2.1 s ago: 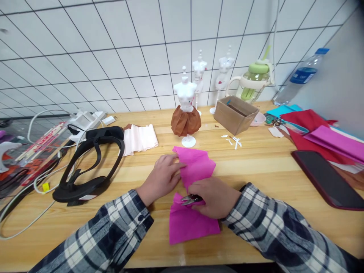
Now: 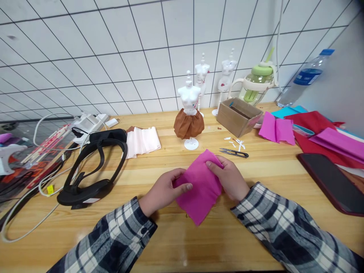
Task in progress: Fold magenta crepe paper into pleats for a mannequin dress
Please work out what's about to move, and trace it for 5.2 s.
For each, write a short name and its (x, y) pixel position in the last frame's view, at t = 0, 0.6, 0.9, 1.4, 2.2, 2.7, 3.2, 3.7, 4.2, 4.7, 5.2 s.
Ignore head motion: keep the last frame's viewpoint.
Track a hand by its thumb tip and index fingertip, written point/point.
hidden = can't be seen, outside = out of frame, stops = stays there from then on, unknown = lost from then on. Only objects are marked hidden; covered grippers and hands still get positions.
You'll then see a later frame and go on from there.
magenta crepe paper rectangle: (198, 187) (191, 197) (189, 193) (194, 193) (193, 192) (194, 192) (194, 192) (193, 187) stops
left hand: (192, 185)/(193, 176) (179, 180)/(185, 177) (178, 175)/(182, 175) (174, 175)/(178, 175) (176, 177)/(182, 175) (174, 176)/(182, 175) (174, 174)/(178, 174) (172, 173)/(177, 174) (169, 173)/(175, 171) (168, 169)/(173, 169) (172, 170)/(173, 171)
right hand: (207, 162)/(204, 162) (204, 175)/(199, 174) (205, 176)/(204, 174) (208, 170)/(204, 171) (209, 171)/(206, 171) (209, 171)/(209, 174) (210, 170)/(206, 172) (211, 168)/(207, 170) (212, 167)/(206, 168) (212, 166)/(207, 166) (213, 166)/(210, 167)

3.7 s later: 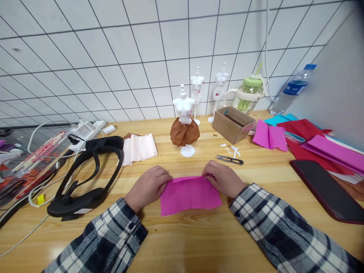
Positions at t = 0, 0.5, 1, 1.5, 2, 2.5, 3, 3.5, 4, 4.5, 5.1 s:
magenta crepe paper rectangle: (190, 195) (190, 191) (190, 192) (190, 193) (189, 190) (190, 188) (191, 192) (192, 193) (191, 190) (196, 192) (192, 193)
left hand: (169, 181)/(173, 182) (165, 181)/(171, 179) (164, 177)/(170, 176) (168, 178)/(169, 179) (167, 176)/(169, 177) (167, 173)/(166, 176) (166, 177)/(169, 179) (167, 181)/(175, 181) (159, 174)/(168, 172) (194, 207)/(197, 179) (183, 188)/(188, 176)
right hand: (207, 175)/(203, 178) (208, 174)/(203, 175) (209, 173)/(204, 173) (210, 174)/(207, 174) (212, 173)/(210, 173) (212, 166)/(211, 169) (209, 173)/(206, 174) (211, 175)/(207, 179) (214, 176)/(204, 178) (212, 177)/(202, 177) (209, 178)/(203, 172)

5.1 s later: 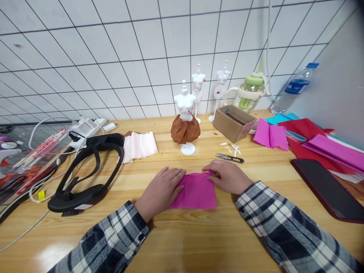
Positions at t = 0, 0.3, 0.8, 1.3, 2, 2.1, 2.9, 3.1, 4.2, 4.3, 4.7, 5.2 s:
magenta crepe paper rectangle: (192, 191) (191, 192) (190, 191) (188, 192) (189, 188) (189, 188) (184, 188) (184, 187) (191, 192) stops
left hand: (183, 186)/(188, 174) (182, 186)/(187, 179) (178, 184)/(187, 180) (176, 181)/(179, 178) (172, 177)/(171, 163) (172, 176)/(171, 168) (165, 167)/(165, 170) (166, 167)/(165, 170) (171, 175)/(172, 174) (169, 177)/(172, 176) (169, 177)/(176, 177) (168, 179)/(178, 179)

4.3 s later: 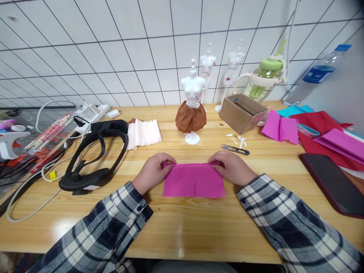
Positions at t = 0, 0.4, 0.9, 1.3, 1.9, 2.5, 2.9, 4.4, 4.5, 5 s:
magenta crepe paper rectangle: (193, 180) (194, 180) (194, 181) (194, 180) (198, 181) (200, 180) (200, 180) (197, 171) (199, 190) (189, 176)
left hand: (172, 165)/(175, 164) (172, 165)/(179, 165) (171, 167)/(181, 167) (178, 170)/(187, 152) (197, 194)/(197, 167) (198, 197)/(198, 167) (197, 195)/(198, 167) (172, 165)/(169, 150) (175, 165)/(175, 159) (174, 163)/(178, 159)
right hand: (214, 165)/(209, 164) (214, 163)/(211, 164) (215, 166)/(206, 167) (216, 172)/(205, 170) (218, 173)/(205, 168) (216, 170)/(206, 168) (209, 170)/(199, 158) (212, 174)/(212, 166) (208, 177)/(214, 182) (199, 187)/(189, 185)

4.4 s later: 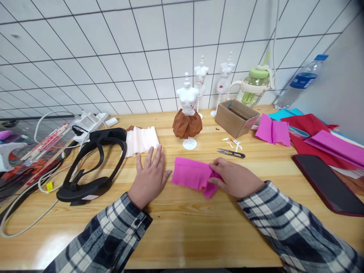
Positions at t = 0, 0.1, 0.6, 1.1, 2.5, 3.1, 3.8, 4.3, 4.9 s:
magenta crepe paper rectangle: (195, 176) (198, 195) (187, 182) (197, 168) (200, 165) stops
black thread snips: (231, 153) (231, 153) (231, 153) (231, 153) (232, 152) (217, 150) (204, 160) stops
pale pink crepe paper: (142, 140) (142, 140) (142, 140) (142, 140) (142, 140) (142, 140) (146, 139) (158, 141) (158, 141)
left hand: (171, 171)/(168, 156) (174, 171)/(173, 165) (173, 169)/(176, 165) (178, 176)/(185, 169) (189, 195)/(193, 176) (192, 198)/(195, 178) (158, 157)/(156, 153) (131, 141)/(129, 135) (136, 144)/(133, 143)
right hand: (210, 178)/(210, 171) (206, 182)/(213, 186) (198, 192)/(189, 190) (199, 193)/(193, 192) (243, 153)/(241, 152) (230, 149)/(226, 147) (217, 158)/(212, 156) stops

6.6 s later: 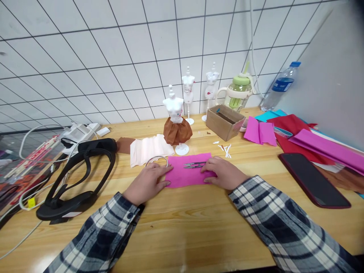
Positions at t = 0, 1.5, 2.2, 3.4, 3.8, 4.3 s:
thin white tape roll: (157, 164) (177, 178) (177, 177) (179, 179) (177, 179) (174, 175)
left hand: (171, 182)/(175, 167) (181, 194)/(191, 184) (181, 193)/(188, 192) (180, 194)/(190, 189) (179, 193)/(188, 189) (176, 189)/(186, 182)
right hand: (204, 180)/(201, 173) (182, 191)/(187, 186) (183, 193)/(182, 173) (185, 193)/(187, 183) (186, 191)/(188, 182) (192, 176)/(188, 175)

